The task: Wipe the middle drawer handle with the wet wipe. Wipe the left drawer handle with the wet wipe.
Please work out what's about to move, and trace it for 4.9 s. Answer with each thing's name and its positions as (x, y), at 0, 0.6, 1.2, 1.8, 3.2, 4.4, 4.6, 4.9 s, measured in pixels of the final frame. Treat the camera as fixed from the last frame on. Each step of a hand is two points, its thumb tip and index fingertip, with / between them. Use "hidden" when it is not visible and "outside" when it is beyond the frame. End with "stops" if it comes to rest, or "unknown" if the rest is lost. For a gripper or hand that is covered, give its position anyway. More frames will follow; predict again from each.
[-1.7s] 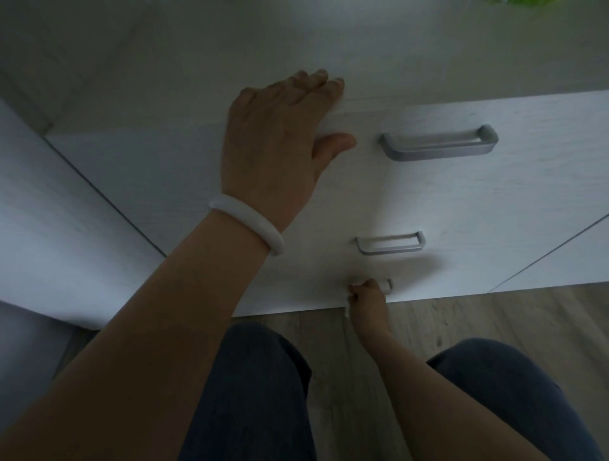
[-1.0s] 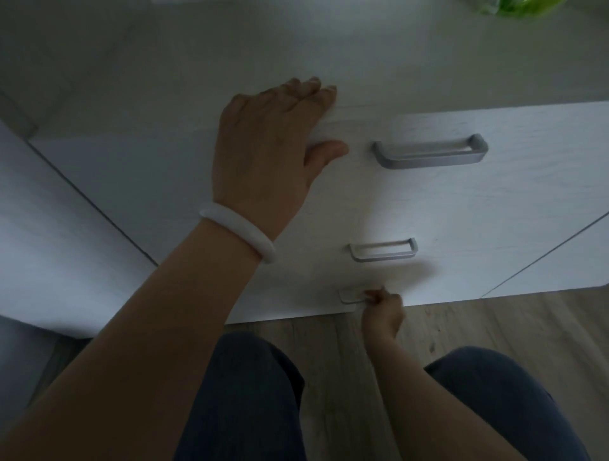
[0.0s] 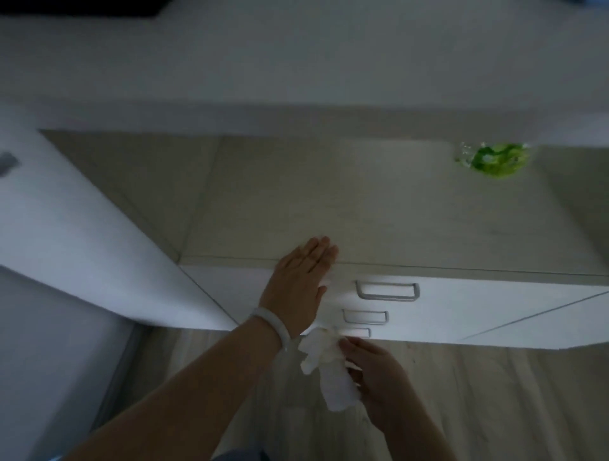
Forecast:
white wet wipe: (329, 368) (42, 371) outside outside outside (1, 176) outside outside
left hand: (322, 286)/(332, 248) outside outside outside outside outside/(6, 171) outside outside
right hand: (339, 345)/(330, 345) (114, 268)/(96, 284) outside outside outside outside outside outside

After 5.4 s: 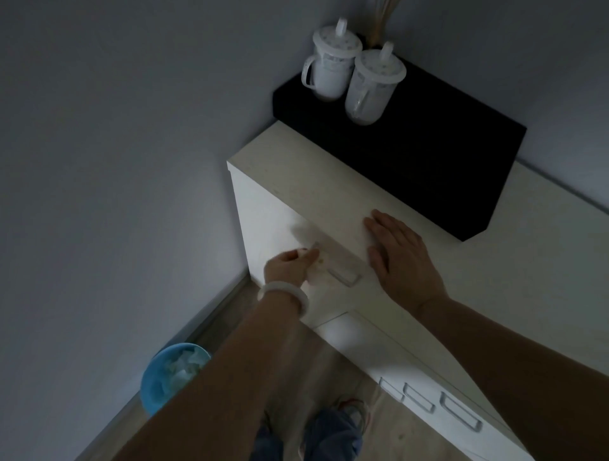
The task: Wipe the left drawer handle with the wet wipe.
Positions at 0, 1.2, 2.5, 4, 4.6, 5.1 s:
white wet wipe: (313, 260) (320, 272) (336, 276) (311, 252) (331, 267) (311, 252)
left hand: (323, 254)/(313, 254) (327, 265)/(319, 273) (337, 268)/(331, 275) (324, 256)/(318, 255) (348, 268)/(341, 268) (330, 255)/(320, 255)

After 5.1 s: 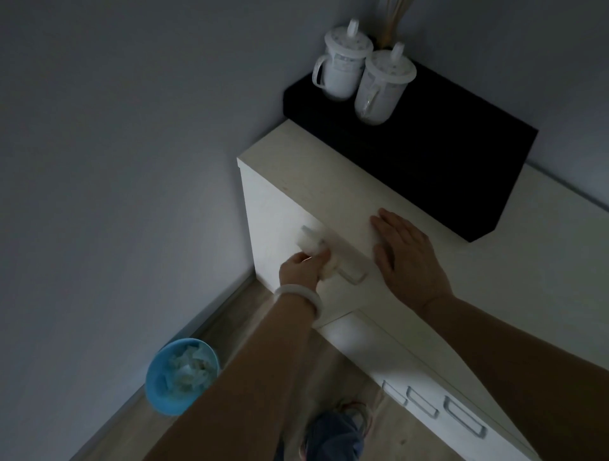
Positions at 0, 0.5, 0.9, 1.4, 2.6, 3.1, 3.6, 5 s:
white wet wipe: (317, 250) (315, 246) (325, 260) (342, 266) (322, 257) (323, 254) (324, 271) (326, 258)
left hand: (336, 253)/(326, 253) (319, 239)/(311, 237) (328, 259)/(320, 259) (349, 265)/(336, 266) (326, 249)/(317, 252) (332, 249)/(315, 243) (317, 259)/(320, 264) (341, 268)/(338, 276)

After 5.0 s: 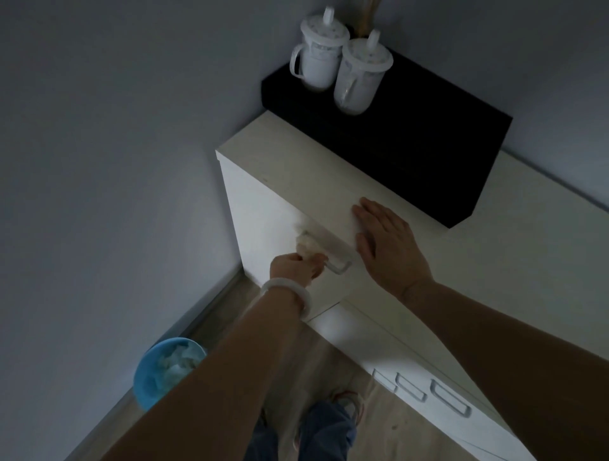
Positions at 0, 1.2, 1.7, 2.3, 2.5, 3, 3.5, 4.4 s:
white wet wipe: (309, 249) (304, 254) (309, 258) (345, 274) (337, 271) (310, 242) (340, 265) (259, 288)
left hand: (325, 258)/(322, 266) (306, 249)/(298, 238) (311, 254)/(306, 255) (343, 268)/(338, 273) (338, 267)/(332, 272) (304, 247)/(302, 235) (339, 270)/(342, 261) (256, 292)/(257, 288)

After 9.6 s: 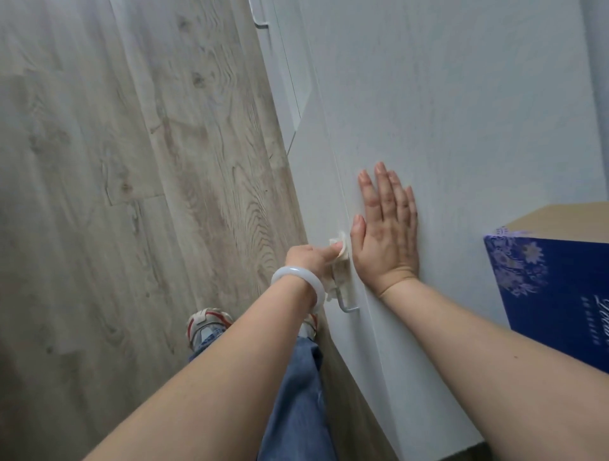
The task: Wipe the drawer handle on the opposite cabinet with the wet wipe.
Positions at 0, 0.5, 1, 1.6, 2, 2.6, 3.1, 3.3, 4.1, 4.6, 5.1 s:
white wet wipe: (338, 261) (337, 271) (341, 282) (350, 307) (350, 320) (350, 314) (356, 324) (345, 319) (351, 315) (326, 244) (330, 276)
left hand: (353, 238)/(334, 256) (347, 265)/(325, 276) (342, 275)/(324, 286) (352, 300)/(336, 311) (351, 304)/(341, 302) (348, 306)/(342, 305) (359, 318)/(352, 321) (346, 310)/(339, 302) (352, 307)/(349, 307) (336, 249)/(324, 239) (329, 271)/(334, 263)

